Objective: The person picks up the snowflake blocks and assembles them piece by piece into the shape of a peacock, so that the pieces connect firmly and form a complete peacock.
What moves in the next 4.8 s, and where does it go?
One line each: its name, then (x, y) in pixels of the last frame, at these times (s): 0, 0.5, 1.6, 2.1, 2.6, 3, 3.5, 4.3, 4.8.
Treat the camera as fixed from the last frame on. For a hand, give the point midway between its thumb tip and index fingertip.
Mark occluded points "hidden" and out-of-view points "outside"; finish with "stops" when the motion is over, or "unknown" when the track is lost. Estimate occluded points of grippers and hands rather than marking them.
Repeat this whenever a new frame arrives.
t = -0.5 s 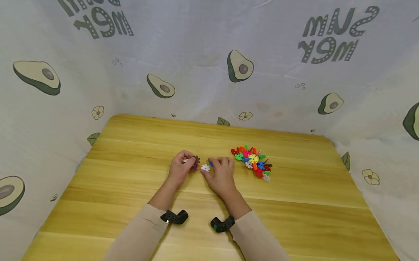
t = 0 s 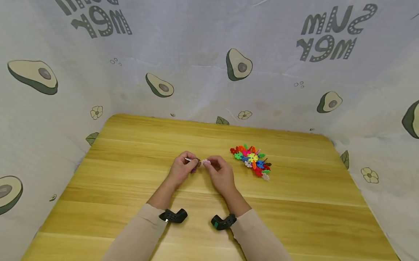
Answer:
small brown, purple and white snowflake block assembly: (194, 165) (194, 166) (194, 167) (193, 157) (194, 159) (194, 164) (199, 168) stops
white snowflake block: (206, 162) (202, 162) (200, 165) (195, 149) (192, 149) (192, 154) (201, 159) (202, 161) (199, 158)
left hand: (204, 162) (203, 162) (202, 162) (196, 154) (200, 152) (199, 155) (207, 159) (209, 164) (208, 160)
right hand: (212, 163) (212, 163) (209, 165) (215, 161) (220, 163) (217, 162) (217, 156) (216, 158) (226, 149)

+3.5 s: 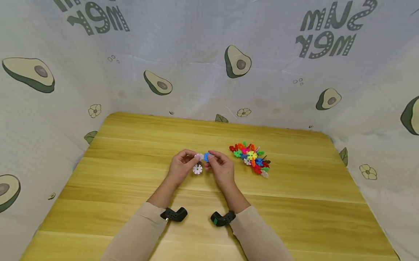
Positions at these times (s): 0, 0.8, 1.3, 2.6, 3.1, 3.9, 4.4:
large multicolored snowflake block assembly: (251, 157) (251, 157) (251, 157) (244, 163) (237, 155) (222, 157) (218, 158)
right hand: (216, 154) (216, 156) (225, 146) (253, 157) (248, 150) (232, 152) (229, 153)

